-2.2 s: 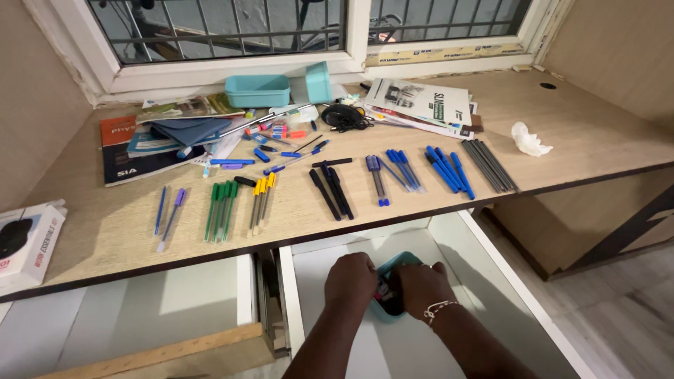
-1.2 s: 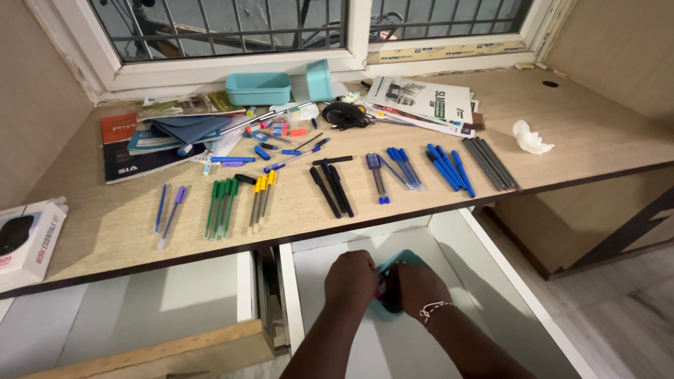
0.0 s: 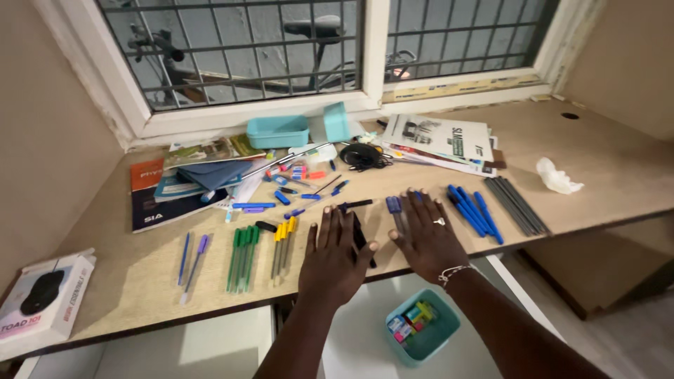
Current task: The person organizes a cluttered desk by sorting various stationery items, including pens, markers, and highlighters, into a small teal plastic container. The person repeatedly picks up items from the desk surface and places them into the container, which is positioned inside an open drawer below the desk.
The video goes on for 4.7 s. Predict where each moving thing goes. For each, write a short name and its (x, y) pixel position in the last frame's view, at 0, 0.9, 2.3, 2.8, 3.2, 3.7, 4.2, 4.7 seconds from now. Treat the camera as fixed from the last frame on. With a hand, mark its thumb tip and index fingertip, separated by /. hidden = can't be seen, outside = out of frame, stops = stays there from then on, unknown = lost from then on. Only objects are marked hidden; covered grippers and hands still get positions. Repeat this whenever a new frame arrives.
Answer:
pink and blue wrapped eraser: (298, 171) hidden hidden (320, 151) (353, 204) (397, 272) (413, 306) (414, 338)
left hand: (374, 246)/(344, 210) (304, 171)/(305, 158) (302, 171)/(299, 168) (319, 157)/(325, 144) (357, 212)/(360, 194) (402, 284)/(401, 265) (414, 312)/(413, 292) (404, 347)/(404, 324)
right hand: (394, 234)/(407, 196) (388, 232)/(398, 193) (386, 230)/(402, 193) (388, 230)/(404, 191) (389, 233)/(408, 187) (418, 260)/(417, 238) (434, 335)/(428, 295) (444, 336)/(436, 326)

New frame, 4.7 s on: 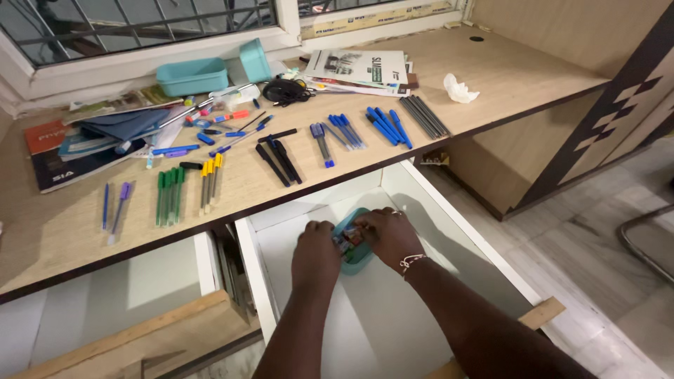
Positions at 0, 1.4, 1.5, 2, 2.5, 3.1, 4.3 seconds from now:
small bright orange eraser: (240, 114) (240, 114) (240, 114) (240, 114) (240, 114) (240, 114) (245, 97)
left hand: (334, 247)/(332, 230) (329, 256)/(334, 240) (329, 257)/(334, 242) (332, 254)/(334, 244) (279, 171)/(254, 153) (264, 166)/(248, 141) (265, 156)/(248, 128)
right hand: (365, 232)/(358, 225) (369, 237)/(368, 240) (366, 237)/(370, 239) (368, 241)/(369, 238) (358, 220)/(356, 214) (266, 142)/(263, 139) (259, 100)/(249, 93)

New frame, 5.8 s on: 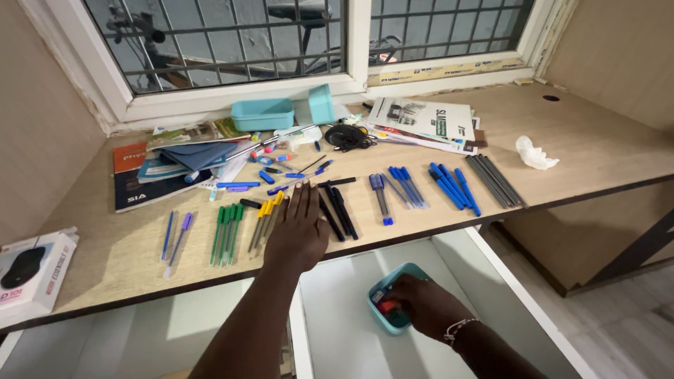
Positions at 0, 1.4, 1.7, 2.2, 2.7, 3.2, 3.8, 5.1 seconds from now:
blue and white wrapped eraser: (265, 161) (265, 161) (265, 161) (265, 161) (265, 161) hidden hidden (415, 238)
left hand: (321, 219)/(311, 187) (321, 220)/(313, 188) (321, 218)/(311, 186) (324, 215)/(317, 185) (255, 172)/(251, 156) (261, 160)/(264, 161) (274, 147)/(275, 132) (411, 259)/(411, 223)
right hand: (403, 309)/(385, 299) (376, 229)/(370, 221) (338, 204)/(341, 175) (337, 204)/(343, 175) (338, 203)/(346, 176) (336, 203)/(343, 177) (336, 202)/(343, 178) (420, 251)/(420, 233)

